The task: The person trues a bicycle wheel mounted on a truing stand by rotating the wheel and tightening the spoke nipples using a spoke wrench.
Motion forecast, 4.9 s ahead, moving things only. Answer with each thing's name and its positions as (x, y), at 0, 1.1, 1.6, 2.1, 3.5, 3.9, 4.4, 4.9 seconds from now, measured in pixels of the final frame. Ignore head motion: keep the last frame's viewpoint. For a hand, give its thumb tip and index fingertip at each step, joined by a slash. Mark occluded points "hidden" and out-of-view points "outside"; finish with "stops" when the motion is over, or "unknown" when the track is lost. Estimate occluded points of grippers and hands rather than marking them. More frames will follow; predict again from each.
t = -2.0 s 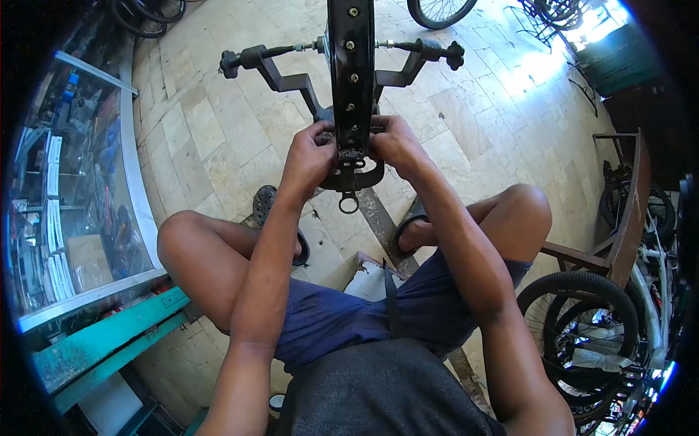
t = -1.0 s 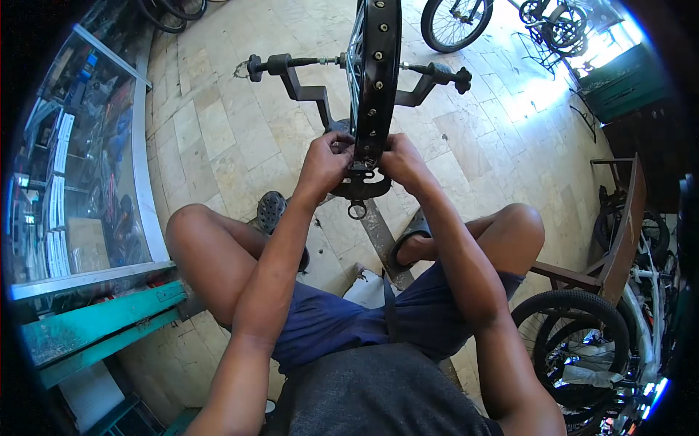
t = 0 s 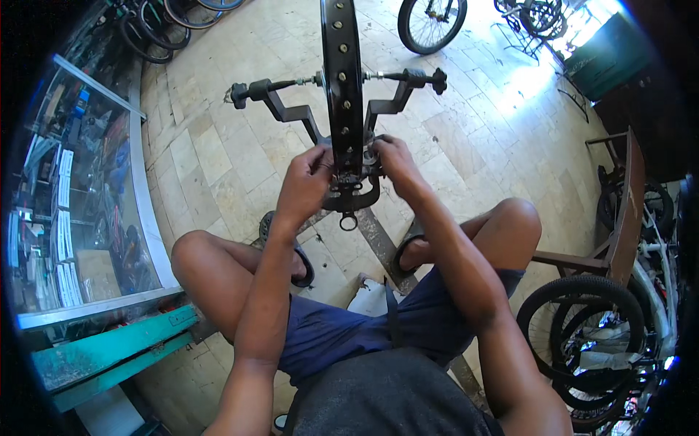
black-rimmed spoked bicycle wheel: (343, 83) (336, 82) (338, 74) (321, 75) (340, 81) stops
round silver spoke wrench: (370, 156) (371, 146) (366, 146) (343, 160) hidden hidden hidden hidden
left hand: (336, 159)/(342, 157) (337, 158)/(329, 135) (333, 156)/(329, 138) (336, 159)/(339, 154) (347, 163)/(343, 163) (348, 165)/(342, 167) (346, 163)/(342, 156) (345, 165)/(341, 164)
right hand: (371, 145)/(362, 148) (375, 138)/(375, 137) (371, 150)/(372, 141) (352, 165)/(346, 160) (354, 156)/(350, 155) (356, 164)/(349, 165) (360, 158)/(357, 160) (360, 162)/(355, 161)

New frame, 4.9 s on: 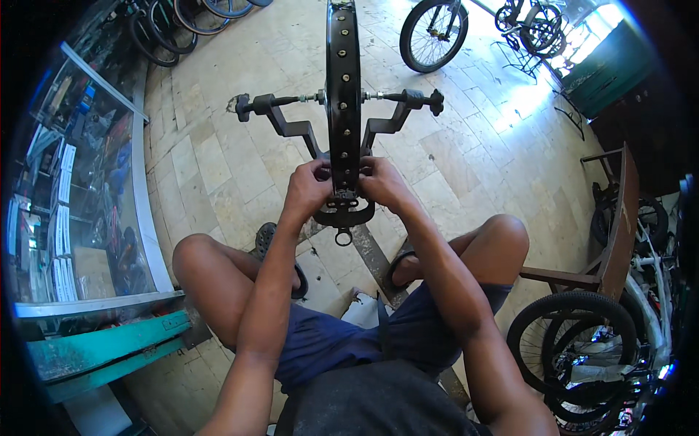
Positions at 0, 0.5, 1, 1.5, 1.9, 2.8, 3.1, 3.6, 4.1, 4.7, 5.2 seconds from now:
black-rimmed spoked bicycle wheel: (344, 98) (351, 96) (347, 97) (342, 98) (332, 94) (328, 94) (326, 93) (332, 95) (345, 105) stops
right hand: (359, 181)/(354, 179) (356, 176)/(351, 175) (357, 181)/(354, 181) (354, 178)/(352, 180) (353, 178)/(349, 179) (351, 182)/(352, 183) (343, 177)/(344, 175) (348, 183)/(346, 177) (353, 178)/(353, 172) (355, 180)/(354, 177) (352, 174)/(350, 171)

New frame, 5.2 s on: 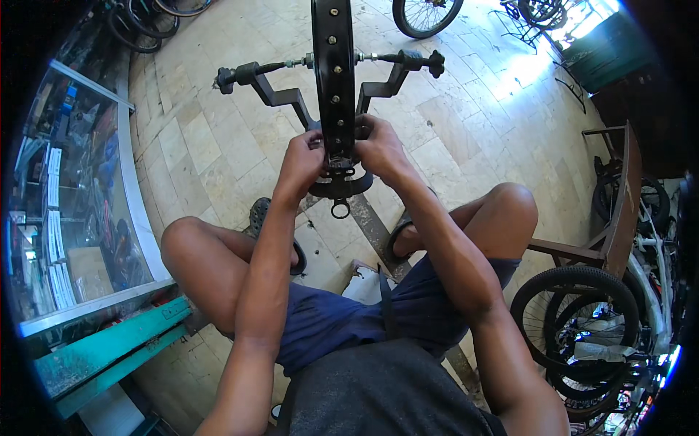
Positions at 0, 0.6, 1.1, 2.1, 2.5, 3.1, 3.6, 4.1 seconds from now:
black-rimmed spoked bicycle wheel: (334, 68) (320, 59) (314, 56) (318, 63) (318, 56) (314, 56) (319, 56) (320, 57)
round silver spoke wrench: hidden (347, 143) (339, 144) (344, 138) (346, 136) (333, 144) (337, 145) hidden
right hand: (346, 139)/(344, 137) (360, 142)/(352, 144) (349, 149)/(341, 148) (337, 152)/(336, 146) (355, 129)/(353, 139) (340, 146)/(336, 146) (340, 150)/(337, 153) (340, 150)/(341, 152)

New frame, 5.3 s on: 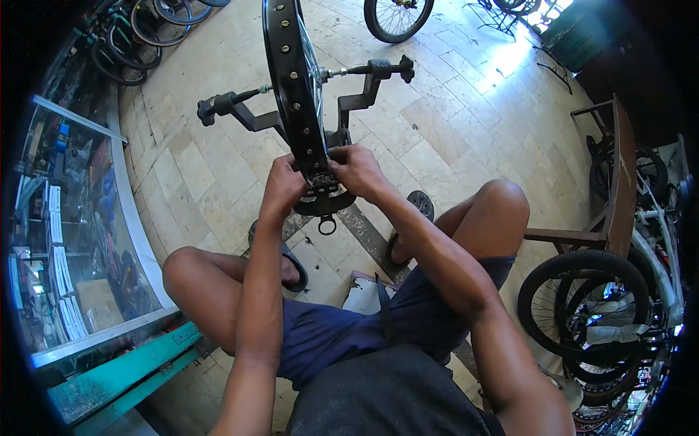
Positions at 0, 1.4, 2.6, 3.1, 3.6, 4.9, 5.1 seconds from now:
black-rimmed spoked bicycle wheel: (296, 82) (291, 79) (287, 78) (281, 79) (278, 80) (292, 80) (296, 83)
round silver spoke wrench: hidden (320, 160) (312, 164) (306, 164) (311, 167) (332, 152) (334, 148)
left hand: (321, 172)/(317, 170) (314, 166)/(309, 174) (306, 177)/(308, 177) (300, 169)/(302, 171) (305, 167)/(304, 167) (311, 176)/(314, 172) (315, 174)/(317, 173)
right hand: (330, 171)/(328, 166) (327, 165)/(332, 172) (320, 168)/(320, 177) (314, 167)/(319, 168) (318, 172)/(318, 169) (341, 155)/(336, 158) (331, 163)/(325, 167)

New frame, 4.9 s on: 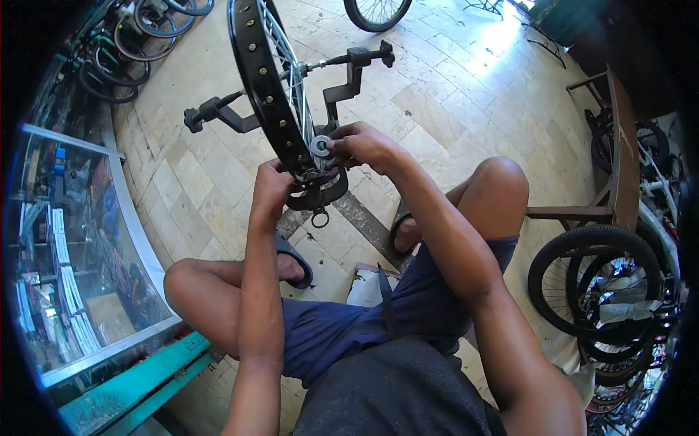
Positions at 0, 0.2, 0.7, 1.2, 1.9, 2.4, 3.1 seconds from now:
round silver spoke wrench: (321, 145) (322, 140) (324, 127) (326, 114) (310, 158) stops
right hand: (329, 147)/(326, 150) (320, 156)/(316, 160) (322, 158)/(320, 161) (337, 118)/(329, 125) (320, 162)/(311, 162) (317, 163)/(313, 164) (323, 156)/(316, 158)

